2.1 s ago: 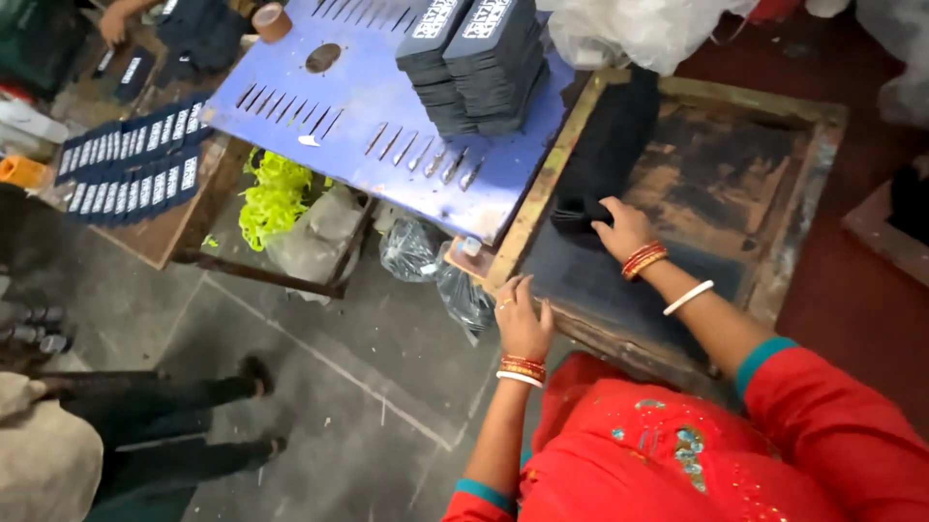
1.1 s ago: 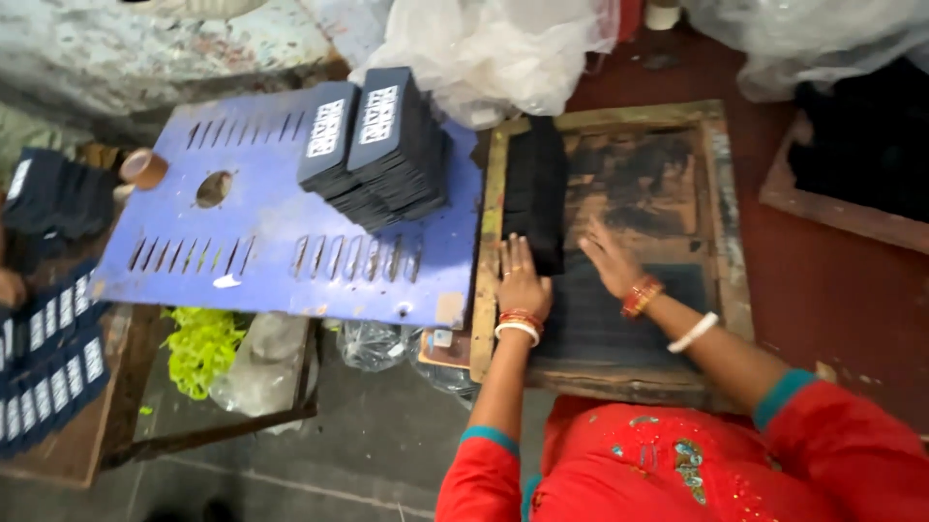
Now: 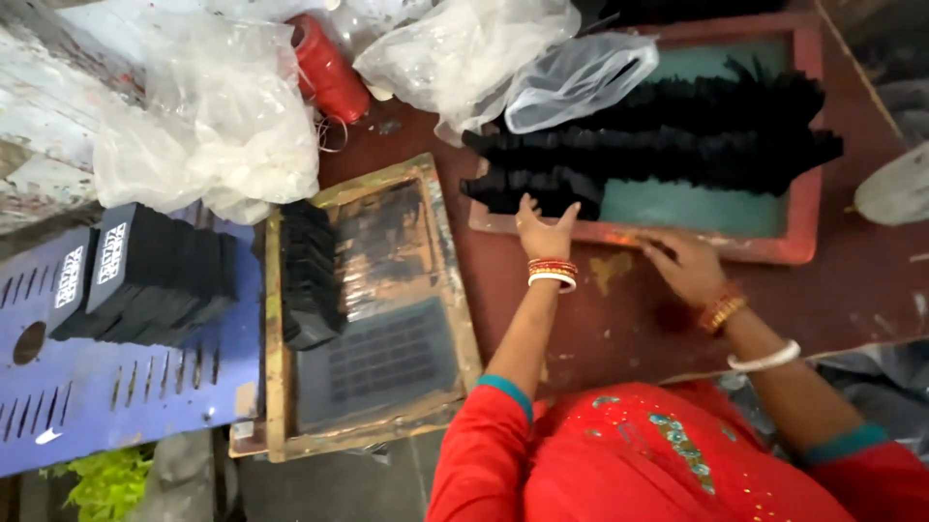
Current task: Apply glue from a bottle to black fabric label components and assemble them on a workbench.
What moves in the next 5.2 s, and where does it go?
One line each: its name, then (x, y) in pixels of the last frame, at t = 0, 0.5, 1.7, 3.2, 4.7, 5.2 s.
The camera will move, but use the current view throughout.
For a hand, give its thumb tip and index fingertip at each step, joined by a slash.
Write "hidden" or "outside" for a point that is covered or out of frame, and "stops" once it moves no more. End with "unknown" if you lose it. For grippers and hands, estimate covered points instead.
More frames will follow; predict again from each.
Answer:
small dark red cloth: (675, 316) (675, 316) hidden (710, 313) (673, 325) (694, 346)
bunch of black fabric cutouts: (581, 196) (590, 182) (584, 287) (565, 291) stops
left hand: (580, 207)/(530, 194) (623, 193)/(565, 165) (611, 313)/(543, 254) (679, 360)/(661, 323) (668, 350)/(647, 323) (664, 338)/(651, 320)
right hand: (647, 249)/(645, 233) (630, 199)/(610, 181) (597, 304)/(560, 253) (726, 309)/(711, 300) (693, 321)/(676, 312) (710, 350)/(690, 343)

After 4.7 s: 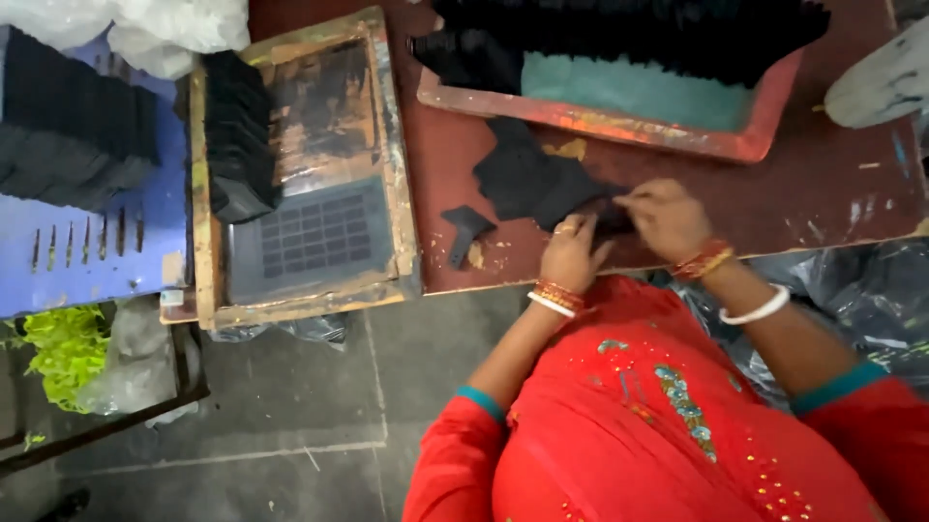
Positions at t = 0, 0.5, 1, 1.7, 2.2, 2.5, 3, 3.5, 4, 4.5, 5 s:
small dark red cloth: (615, 215) (635, 239) (656, 224) (595, 214) (649, 205) (641, 213) (649, 211) (657, 209) (598, 219) (652, 204) (613, 206)
small pile of black fabric cutouts: (466, 232) (466, 232) (452, 232) (452, 232) (452, 232) (444, 227) (435, 230) stops
left hand: (607, 241)/(591, 213) (607, 230)/(597, 211) (462, 248)/(446, 246) (593, 232)/(579, 224) (582, 233)/(568, 220) (459, 245)/(440, 242) (594, 232)/(580, 219) (514, 240)/(493, 234) (592, 233)/(574, 220) (583, 241)/(565, 227) (558, 228)/(530, 228)
right hand: (635, 211)/(620, 200) (649, 243)/(631, 235) (665, 223)/(651, 213) (611, 207)/(590, 202) (659, 205)/(642, 199) (650, 210)/(636, 202) (595, 211)/(575, 205) (664, 209)/(652, 200) (612, 210)/(593, 205) (667, 211)/(649, 203) (620, 204)/(608, 195)

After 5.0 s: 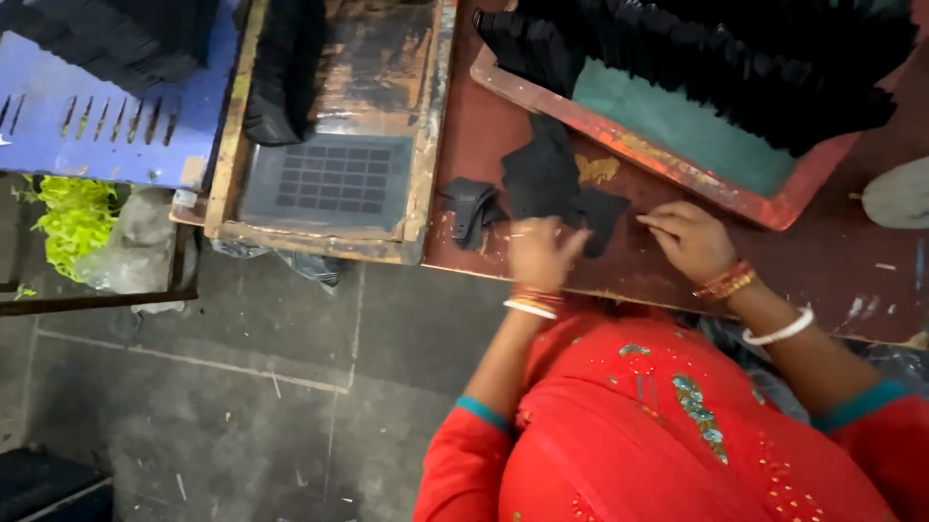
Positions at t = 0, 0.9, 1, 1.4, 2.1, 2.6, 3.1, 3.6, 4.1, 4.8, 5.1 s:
small dark red cloth: (646, 229) (667, 243) (677, 242) (669, 242) (625, 262) (665, 250) (666, 248) (666, 246) (667, 244) stops
left hand: (586, 236)/(557, 230) (559, 248)/(551, 228) (494, 235)/(479, 220) (590, 246)/(580, 220) (597, 252)/(586, 228) (517, 211)/(475, 193) (599, 250)/(588, 224) (598, 250)/(588, 228) (577, 247)/(561, 226) (602, 250)/(592, 229) (603, 252)/(589, 229)
right hand: (653, 229)/(644, 218) (678, 251)/(664, 238) (685, 247)/(675, 235) (677, 244)/(667, 231) (640, 269)/(625, 256) (680, 252)/(671, 238) (631, 225)/(618, 213) (621, 235)/(608, 225) (671, 248)/(667, 236) (617, 234)/(615, 228) (632, 259)/(623, 249)

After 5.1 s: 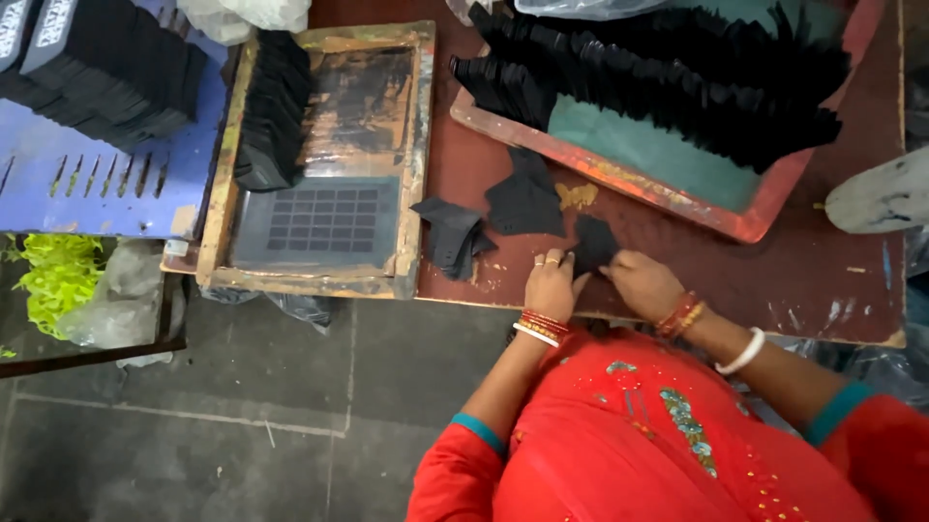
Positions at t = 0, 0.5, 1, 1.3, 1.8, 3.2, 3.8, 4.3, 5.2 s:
white plastic bottle: (880, 193) (880, 193) (880, 193) (880, 193) (880, 193) (880, 193) hidden hidden (802, 200)
small dark red cloth: (641, 259) (639, 256) (634, 267) (631, 274) (599, 261) (650, 263) hidden hidden outside
bunch of black fabric cutouts: (524, 197) (524, 197) (524, 197) (524, 197) (524, 197) (524, 197) (546, 201) (577, 203) (555, 257)
left hand: (585, 275)/(570, 255) (480, 239)/(446, 225) (582, 274)/(573, 255) (553, 255)/(536, 235) (581, 268)/(567, 243) (497, 266)/(486, 246) (598, 208)/(540, 178) (637, 221)/(580, 189) (869, 255)/(866, 152)
right hand: (613, 280)/(604, 271) (649, 260)/(648, 248) (588, 249)/(594, 249) (637, 277)/(630, 268) (604, 263)/(597, 255) (662, 272)/(658, 260) (658, 257)/(649, 245) unknown

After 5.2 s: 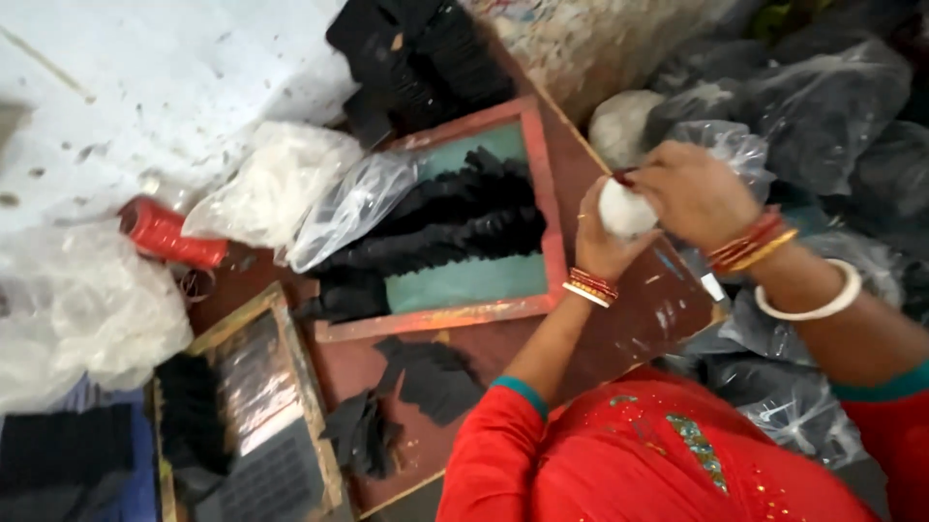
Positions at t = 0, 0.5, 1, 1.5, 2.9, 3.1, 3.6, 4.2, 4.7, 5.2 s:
white plastic bottle: (627, 209) (599, 216) (600, 195) (634, 194) stops
small dark red cloth: (624, 177) (714, 250) (601, 164) (651, 148) (510, 357) (494, 364) (520, 366) (499, 367) (513, 357) (508, 350)
bunch of black fabric cutouts: (433, 377) (433, 377) (433, 377) (447, 349) (384, 382) stops
left hand: (662, 238)/(604, 179) (662, 238)/(693, 210) (624, 217)/(574, 177) (493, 382)/(468, 366) (445, 389)/(431, 394) (485, 383)/(469, 368) (456, 394)/(437, 389) (492, 381)/(478, 367) (448, 382)/(431, 377) (486, 379)/(464, 364)
right hand: (642, 192)/(633, 180) (729, 252)/(726, 243) (614, 189)/(615, 184) (678, 166)/(663, 158) (518, 359)/(509, 352) (500, 366)/(493, 361) (534, 373)/(519, 371) (504, 365)/(495, 362) (529, 359)/(514, 358) (514, 349)/(505, 345)

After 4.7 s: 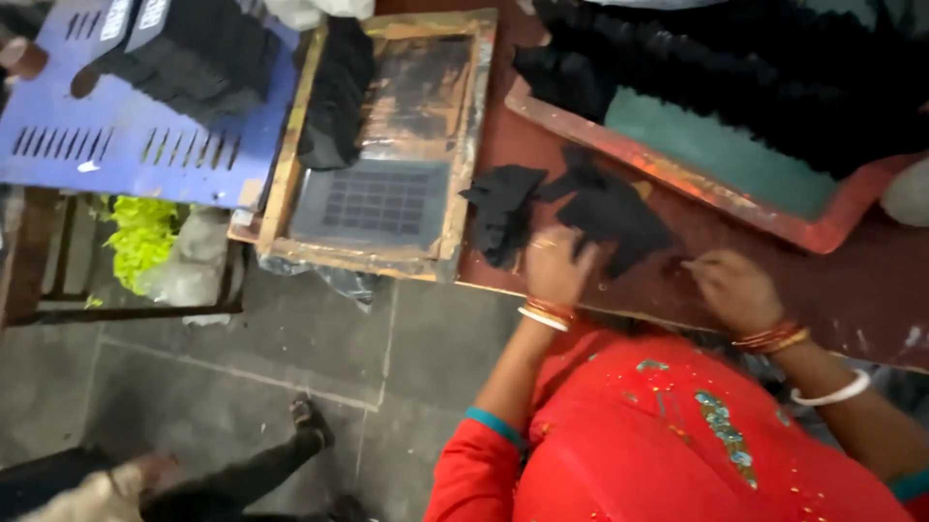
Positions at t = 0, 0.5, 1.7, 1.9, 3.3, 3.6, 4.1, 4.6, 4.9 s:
small dark red cloth: (678, 268) (680, 259) (656, 257) (652, 258) hidden hidden hidden hidden hidden
small pile of black fabric cutouts: (502, 210) (502, 210) (502, 210) (502, 210) (536, 217) (578, 187) (567, 177) (555, 172) (559, 175)
left hand: (592, 248)/(578, 233) (635, 271)/(620, 242) (642, 272)/(631, 245) (644, 273)/(635, 243) (581, 256)/(522, 229) (586, 191)/(552, 198) (591, 218)/(542, 201) (578, 219)/(536, 197) (578, 216)/(536, 198)
right hand: (695, 281)/(679, 271) (687, 262)/(681, 252) (669, 260)/(658, 250) (665, 259)/(649, 248) (542, 200)/(540, 186) (592, 169)/(574, 145) (579, 177)/(577, 147) (564, 175)/(572, 156) (561, 173)/(571, 170)

